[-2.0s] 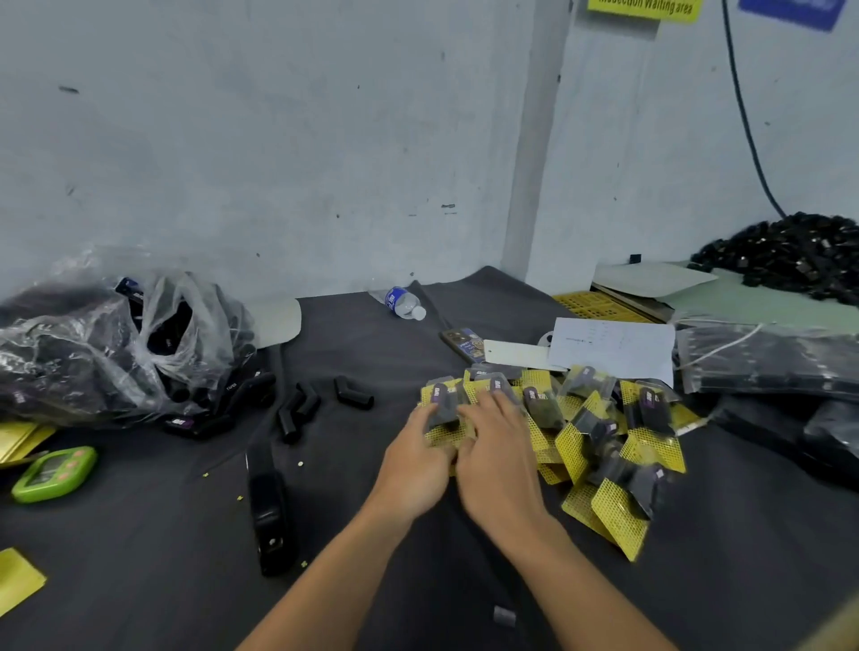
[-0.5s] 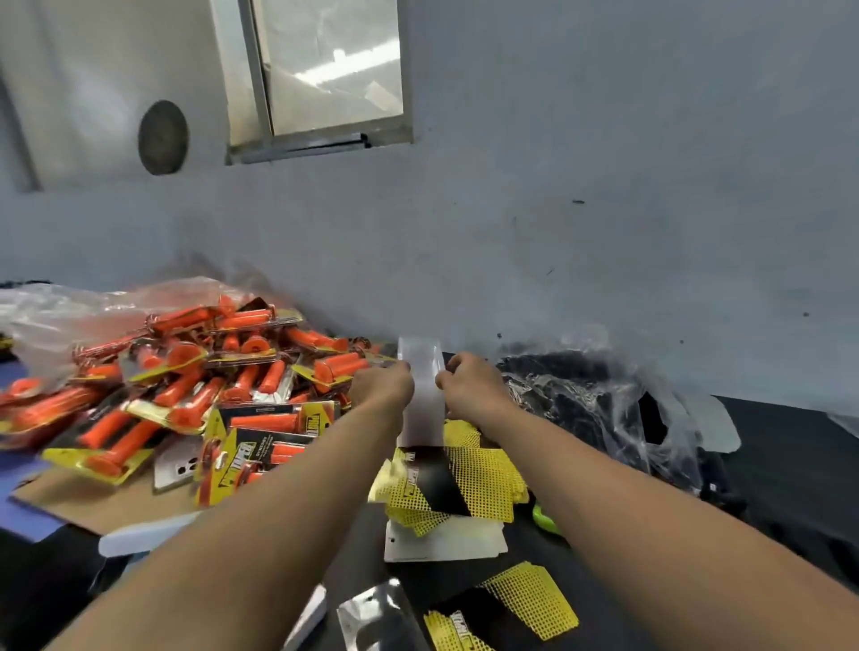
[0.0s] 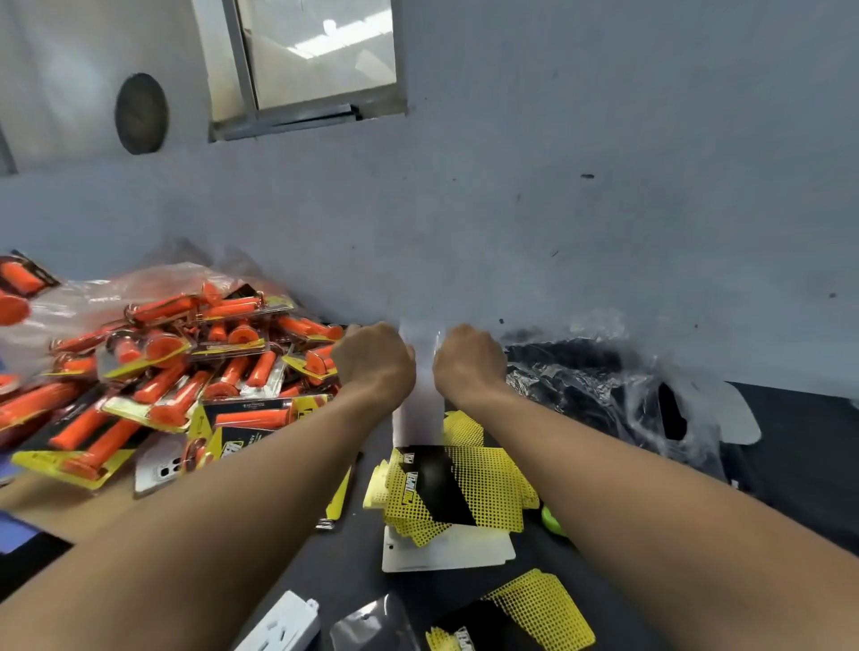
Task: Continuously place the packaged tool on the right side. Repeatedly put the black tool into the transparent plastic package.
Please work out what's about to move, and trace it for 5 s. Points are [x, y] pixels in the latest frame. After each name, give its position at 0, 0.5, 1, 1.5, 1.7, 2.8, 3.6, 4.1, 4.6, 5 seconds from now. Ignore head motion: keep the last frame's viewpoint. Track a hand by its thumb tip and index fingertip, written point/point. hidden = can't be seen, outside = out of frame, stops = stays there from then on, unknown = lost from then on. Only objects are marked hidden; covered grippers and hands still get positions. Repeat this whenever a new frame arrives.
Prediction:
clear plastic blister shell: [421, 344] [457, 364] [639, 566] [676, 619] [683, 629] outside outside [683, 637] outside [694, 646]
black angled tool: hidden hidden hidden hidden [675, 523] [746, 642] [789, 606] [784, 646] outside [676, 621]
left hand: [405, 335]/[390, 353] [441, 327]/[441, 341] [611, 573]/[597, 597] [645, 594]/[623, 582] [630, 567]/[624, 556] [659, 607]/[641, 559] [688, 650]/[666, 600] [650, 636]/[677, 609] outside/[700, 620] [641, 621]/[649, 585]
right hand: [452, 354]/[451, 361] [487, 360]/[478, 360] [689, 622]/outside [775, 598]/[750, 575] [730, 550]/[689, 526] [761, 626]/[734, 616] [805, 622]/[783, 598] outside/[768, 610] outside/[701, 632] outside/[671, 627]

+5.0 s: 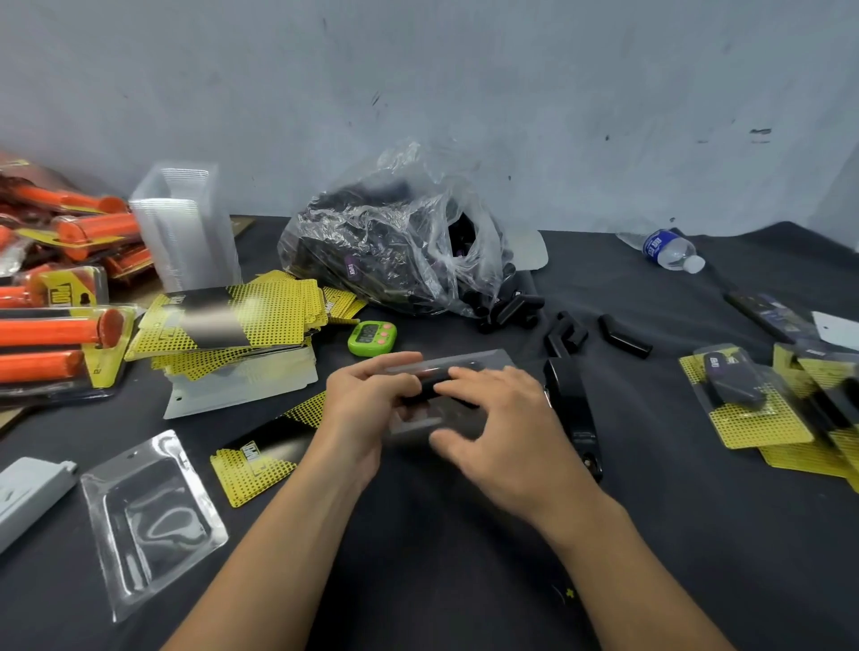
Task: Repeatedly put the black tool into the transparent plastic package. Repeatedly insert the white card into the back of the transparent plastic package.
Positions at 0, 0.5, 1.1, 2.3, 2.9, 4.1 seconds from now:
clear plastic blister shell: [450, 395] [464, 388] [464, 367] [438, 413] [439, 415] [423, 401]
black angled tool: [438, 380] [469, 370] [454, 363] [437, 412] [439, 413] [417, 399]
yellow card with white back: [272, 450] [272, 450] [272, 450] [305, 424] [312, 420] [503, 370]
left hand: [415, 392]/[422, 363] [452, 390]/[462, 371] [448, 376]/[440, 360] [375, 428]/[379, 375] [376, 433]/[387, 414] [433, 425]/[420, 354]
right hand: [431, 434]/[430, 383] [468, 392]/[465, 371] [461, 393]/[470, 366] [452, 408]/[446, 410] [452, 401]/[445, 408] [580, 372]/[550, 331]

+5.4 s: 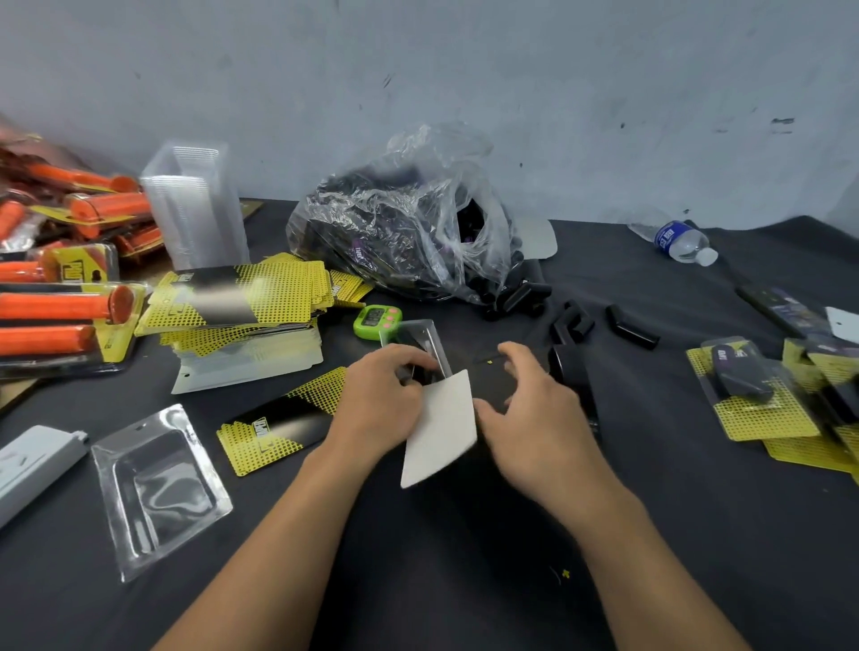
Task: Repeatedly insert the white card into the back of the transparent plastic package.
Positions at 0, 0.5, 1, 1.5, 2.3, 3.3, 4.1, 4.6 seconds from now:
clear plastic blister shell: [417, 354] [422, 359] [433, 365] [429, 367] [447, 366] [441, 334] [447, 360] [431, 384]
black angled tool: [412, 366] [419, 354] [435, 362] [422, 356] [444, 355] [437, 317] hidden hidden
yellow card with white back: [440, 428] [465, 426] [448, 449] [464, 449] [473, 450] [462, 418] [450, 372] [432, 385]
left hand: [402, 386]/[440, 366] [417, 361]/[388, 303] [398, 375]/[401, 376] [391, 363]/[407, 375] [416, 371]/[419, 369] [429, 366]/[419, 369] [439, 348]/[433, 387] [397, 336]/[401, 321]
right hand: [478, 405]/[490, 349] [497, 399]/[493, 384] [456, 410]/[454, 406] [492, 415]/[495, 414] [477, 408]/[485, 423] [465, 411]/[456, 403] [463, 419]/[445, 407] [456, 420]/[449, 435]

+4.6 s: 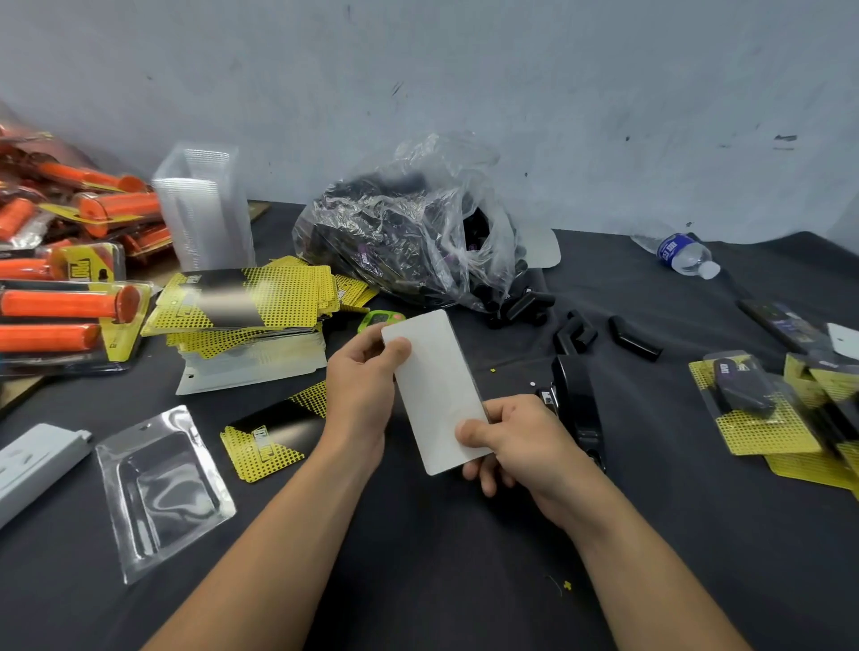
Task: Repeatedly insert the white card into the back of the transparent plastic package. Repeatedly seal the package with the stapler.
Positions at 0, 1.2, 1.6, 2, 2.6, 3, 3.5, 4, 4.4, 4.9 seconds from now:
clear plastic blister shell: [435, 391] [437, 373] [445, 356] [446, 366] [446, 358] [461, 366] [461, 365] [444, 364] [445, 365] [441, 355]
black angled tool: hidden [440, 353] [442, 344] [439, 369] [442, 347] [452, 371] [444, 360] [432, 349] [433, 348] [430, 338]
yellow card with white back: [436, 392] [438, 378] [445, 359] [449, 369] [446, 361] [469, 368] [467, 369] [445, 366] [446, 368] [442, 358]
black stapler: [577, 408] [577, 408] [577, 408] [577, 408] [577, 408] [577, 408] [577, 408] [577, 408] [577, 408] [551, 409]
left hand: [402, 342]/[406, 328] [431, 385]/[431, 377] [432, 389]/[460, 341] [447, 393]/[465, 366] [443, 362]/[447, 338] [425, 387]/[401, 327] [425, 393]/[398, 320] [429, 347]/[436, 345] stops
right hand: [459, 427]/[452, 443] [426, 405]/[457, 430] [469, 402]/[480, 391] [502, 379]/[487, 367] [483, 392]/[472, 408] [510, 379]/[501, 380] [506, 389]/[492, 392] [467, 399]/[458, 414] [465, 421]/[453, 425] [488, 378]/[501, 372]

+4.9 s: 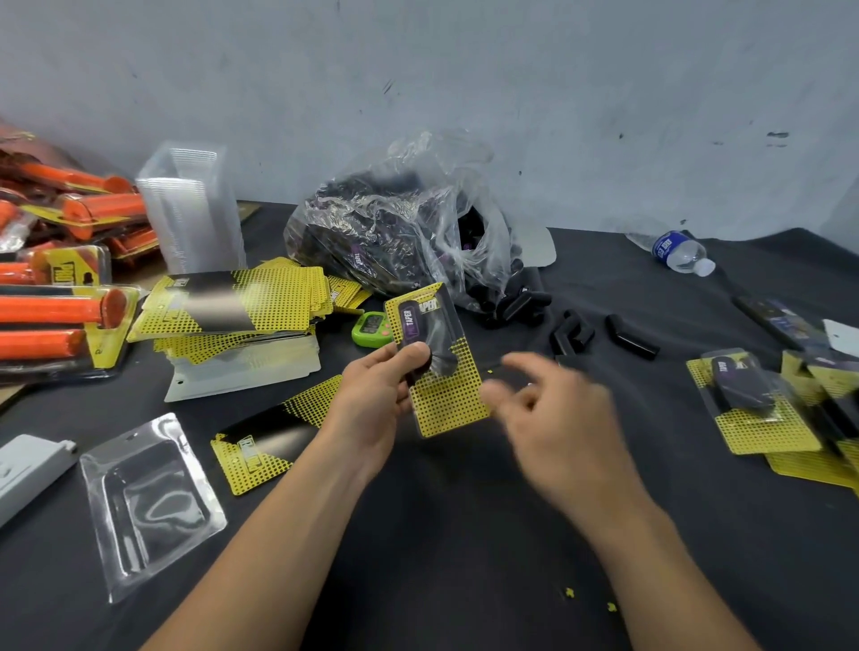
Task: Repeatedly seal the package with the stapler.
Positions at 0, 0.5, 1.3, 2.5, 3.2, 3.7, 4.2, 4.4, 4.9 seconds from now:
clear plastic blister shell: [436, 357] [421, 347] [400, 321] [429, 329] [427, 327] [430, 328] [404, 339] [427, 349] [457, 328]
black angled tool: [425, 340] [412, 332] [386, 304] [414, 314] [413, 314] [417, 315] [394, 321] [417, 328] [452, 320]
yellow card with white back: [438, 360] [421, 348] [401, 322] [429, 330] [427, 328] [430, 329] [404, 340] [427, 350] [458, 330]
black stapler: [550, 413] [529, 413] [461, 429] [469, 444] [470, 444] [477, 446] [514, 429] [524, 431] [524, 444]
left hand: [425, 349]/[429, 345] [411, 341]/[414, 337] [389, 322]/[395, 320] [421, 335]/[428, 318] [419, 333]/[426, 319] [425, 332]/[429, 319] [394, 328]/[400, 326] [415, 332]/[423, 338] [459, 362]/[469, 346]
right hand: [485, 380]/[498, 373] [495, 400]/[535, 356] [436, 462]/[445, 387] [436, 440]/[439, 399] [435, 435]/[437, 391] [437, 430]/[438, 393] [485, 392]/[484, 403] [513, 371]/[529, 357] [463, 388]/[447, 379]

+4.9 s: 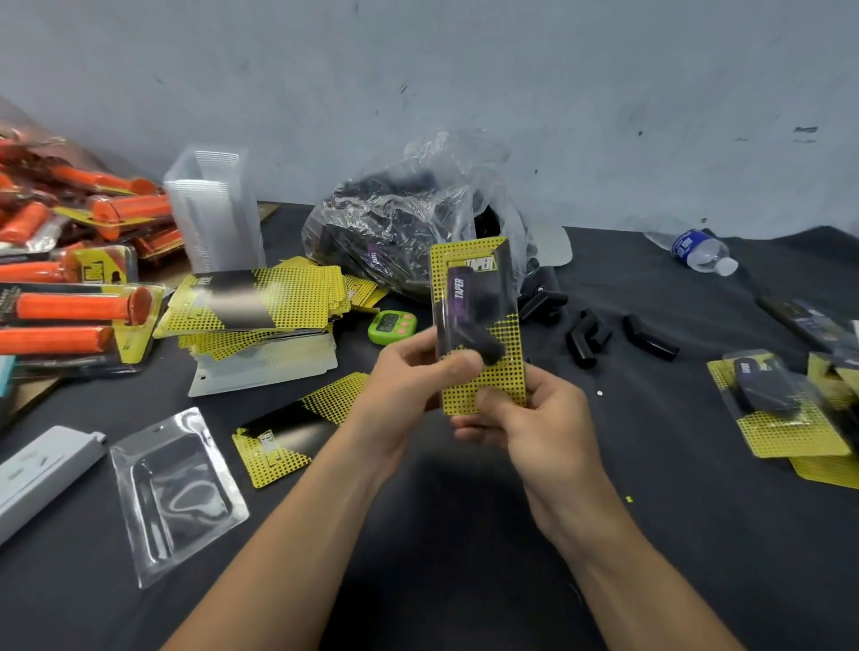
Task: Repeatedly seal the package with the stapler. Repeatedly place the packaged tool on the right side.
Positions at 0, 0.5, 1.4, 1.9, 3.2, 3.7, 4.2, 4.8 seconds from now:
clear plastic blister shell: [476, 326] [493, 327] [493, 336] [505, 322] outside outside hidden hidden
black angled tool: [471, 318] [489, 308] [491, 317] [495, 317] outside outside hidden hidden
yellow card with white back: [478, 328] [493, 327] [493, 336] [505, 324] outside outside hidden hidden
left hand: [476, 360]/[486, 344] [473, 372]/[482, 368] [476, 386]/[468, 334] [497, 375]/[499, 354] [820, 459]/[835, 415] [601, 329]/[632, 326] [214, 205]/[209, 209] [143, 166]/[177, 180]
right hand: [481, 386]/[465, 377] [505, 368]/[483, 371] [510, 389]/[509, 355] [524, 377]/[504, 367] outside [633, 366]/[622, 382] [274, 246]/[280, 255] [214, 147]/[268, 193]

